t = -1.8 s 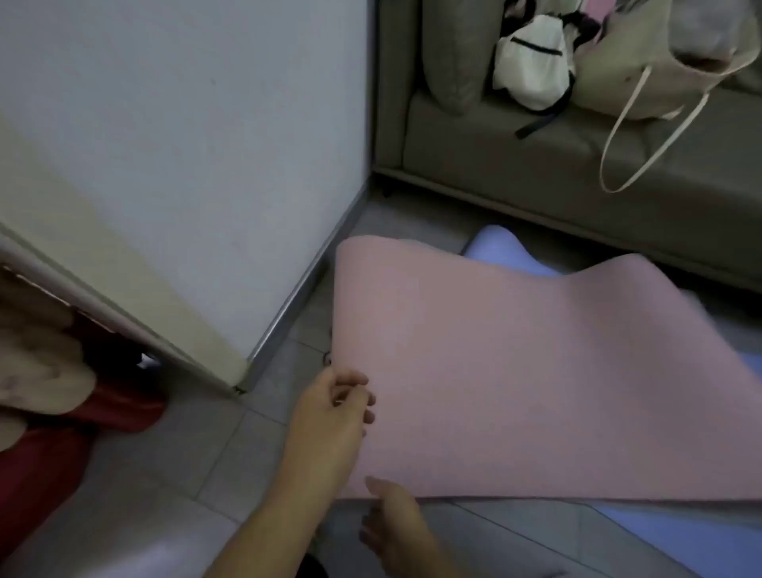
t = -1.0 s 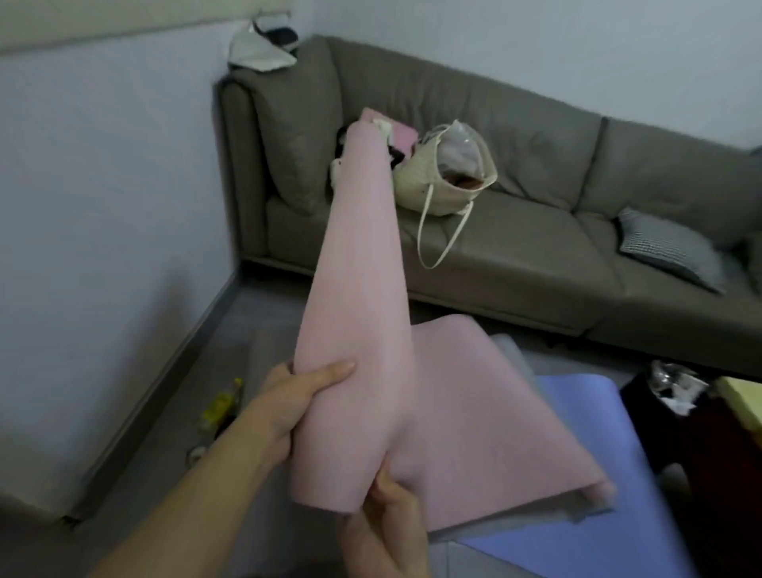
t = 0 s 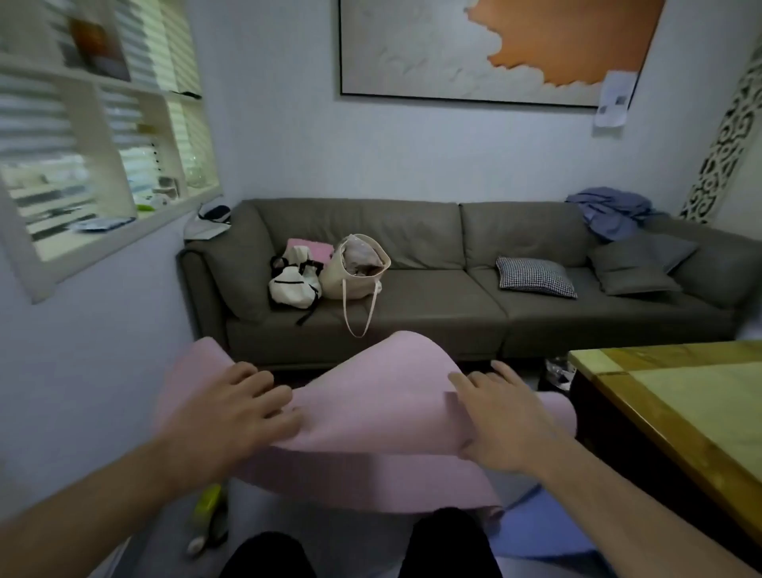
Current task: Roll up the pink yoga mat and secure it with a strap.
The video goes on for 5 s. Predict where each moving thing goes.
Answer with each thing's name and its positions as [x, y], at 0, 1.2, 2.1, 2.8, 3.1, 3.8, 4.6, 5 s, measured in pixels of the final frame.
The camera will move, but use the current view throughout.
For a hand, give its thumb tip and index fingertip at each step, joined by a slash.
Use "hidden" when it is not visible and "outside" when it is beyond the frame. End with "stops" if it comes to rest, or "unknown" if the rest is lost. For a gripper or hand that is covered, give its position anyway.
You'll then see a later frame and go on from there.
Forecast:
pink yoga mat: [375, 411] [323, 559] outside outside outside [303, 553] outside outside
left hand: [257, 421]/[288, 414] outside outside outside outside outside outside outside
right hand: [456, 457]/[450, 378] outside outside outside outside [335, 573]/[374, 553] outside outside

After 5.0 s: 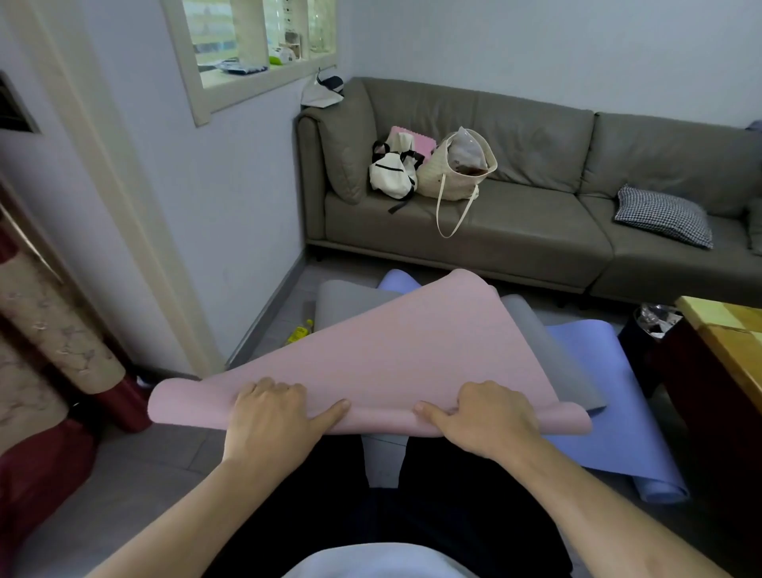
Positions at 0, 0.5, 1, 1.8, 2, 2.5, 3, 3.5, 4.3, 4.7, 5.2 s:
left hand: [342, 409]/[295, 426] [313, 394]/[293, 386] [304, 421]/[272, 425] [286, 406]/[270, 419] [299, 402]/[286, 402] [320, 400]/[289, 387] [318, 405]/[329, 378] [324, 387]/[304, 390] [335, 408]/[309, 404] [333, 393]/[311, 408] [338, 385]/[318, 393]
right hand: [420, 400]/[466, 415] [439, 415]/[482, 420] [448, 410]/[486, 415] [453, 396]/[499, 414] [452, 398]/[499, 418] [449, 395]/[492, 399] [452, 400]/[492, 416] [449, 397]/[481, 399] [450, 401]/[477, 412] [456, 393]/[481, 407] [463, 398]/[462, 405]

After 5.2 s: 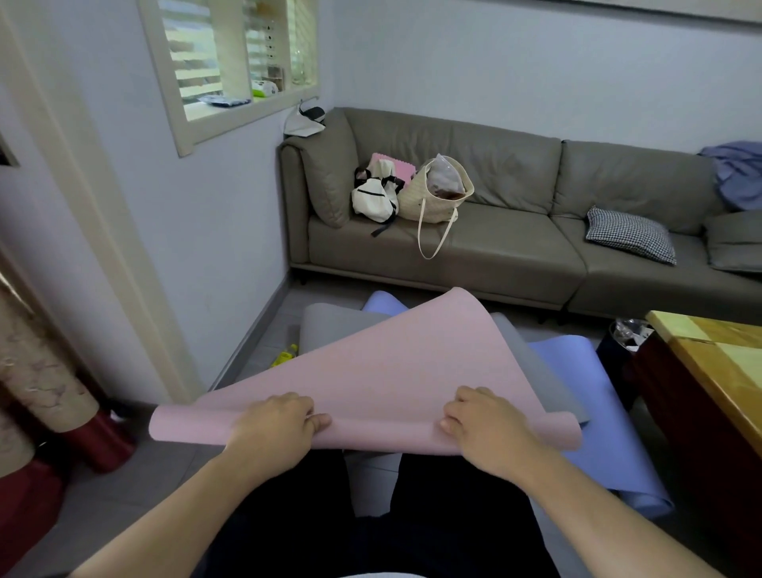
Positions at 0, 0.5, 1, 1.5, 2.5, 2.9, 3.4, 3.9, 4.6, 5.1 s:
left hand: [324, 412]/[304, 421] [328, 420]/[328, 418] [341, 430]/[313, 429] [348, 427]/[323, 420] [353, 407]/[325, 415] [360, 441]/[335, 421] [363, 440]/[337, 412] [334, 435]/[331, 411] [337, 436]/[334, 411] [342, 433]/[334, 411]
right hand: [450, 420]/[449, 427] [427, 430]/[434, 432] [427, 426]/[437, 421] [405, 444]/[423, 422] [397, 427]/[407, 407] [403, 435]/[424, 429] [414, 466]/[425, 427] [433, 448]/[423, 429] stops

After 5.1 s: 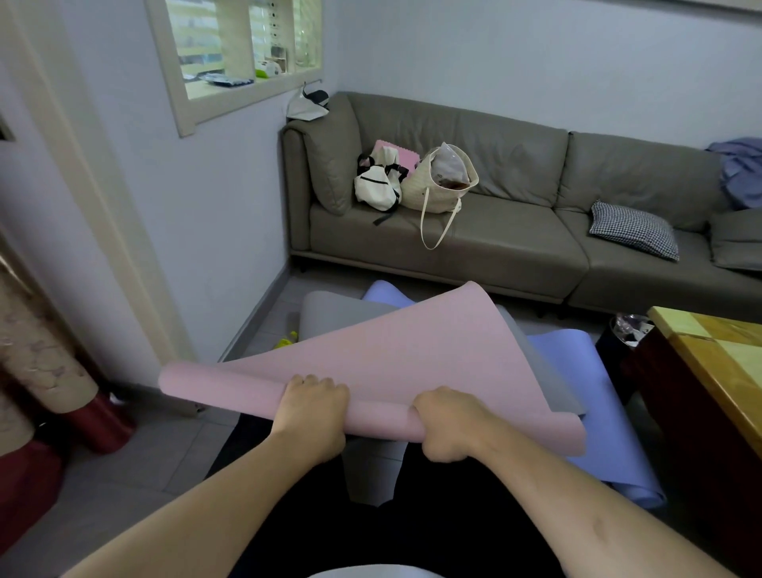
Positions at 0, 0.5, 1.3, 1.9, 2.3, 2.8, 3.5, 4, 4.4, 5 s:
left hand: [343, 420]/[335, 398] [338, 440]/[341, 404] [321, 459]/[335, 420] [346, 425]/[345, 392] [347, 419]/[347, 388] [345, 433]/[351, 397] [347, 430]/[351, 398] [352, 427]/[351, 403] [328, 458]/[345, 417] [352, 427]/[353, 403]
right hand: [438, 440]/[425, 418] [436, 433]/[424, 413] [436, 436]/[427, 418] [434, 428]/[422, 403] [434, 432]/[419, 407] [432, 434]/[422, 409] [430, 434]/[420, 407] [430, 462]/[419, 423] [424, 434]/[414, 410] [429, 447]/[418, 419]

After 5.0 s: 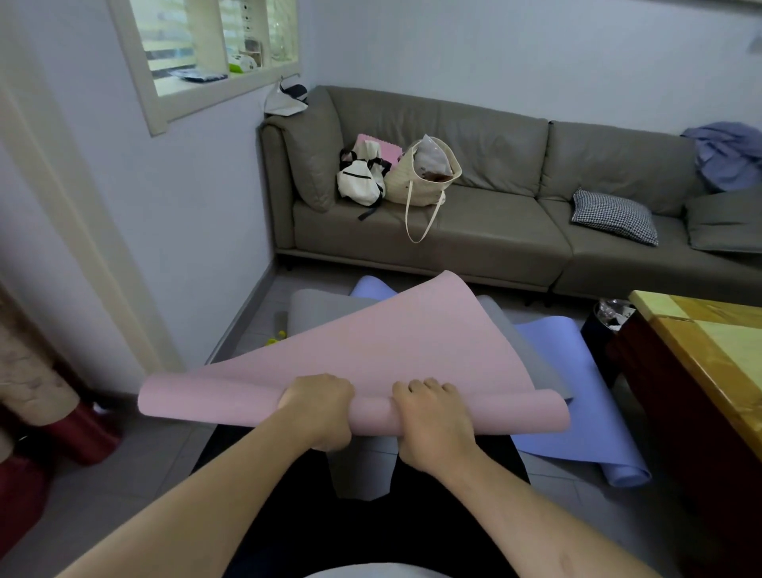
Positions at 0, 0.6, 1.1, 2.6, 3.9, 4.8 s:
left hand: [339, 424]/[340, 400] [340, 423]/[346, 394] [338, 415]/[340, 385] [341, 417]/[344, 380] [340, 419]/[340, 382] [344, 425]/[343, 389]
right hand: [417, 440]/[406, 412] [417, 435]/[410, 401] [413, 423]/[403, 393] [410, 434]/[405, 395] [410, 427]/[403, 395] [420, 436]/[412, 396]

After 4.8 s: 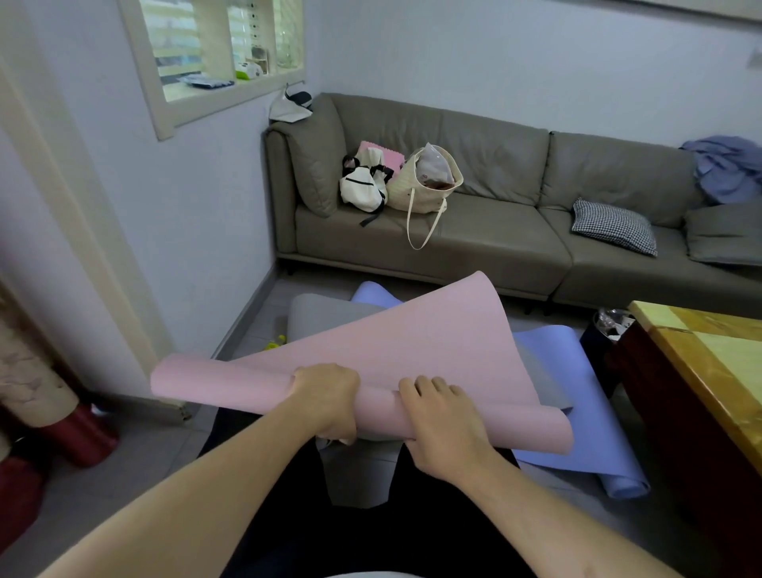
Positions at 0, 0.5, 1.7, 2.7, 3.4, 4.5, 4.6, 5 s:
left hand: [345, 431]/[344, 395] [340, 420]/[346, 387] [335, 418]/[345, 385] [341, 426]/[350, 393] [345, 437]/[349, 397] [346, 421]/[353, 385] [345, 420]/[349, 387] [349, 428]/[354, 389]
right hand: [420, 443]/[413, 403] [416, 436]/[404, 402] [410, 426]/[404, 393] [405, 435]/[400, 395] [398, 449]/[399, 400] [399, 434]/[397, 395] [397, 432]/[396, 393] [405, 432]/[399, 391]

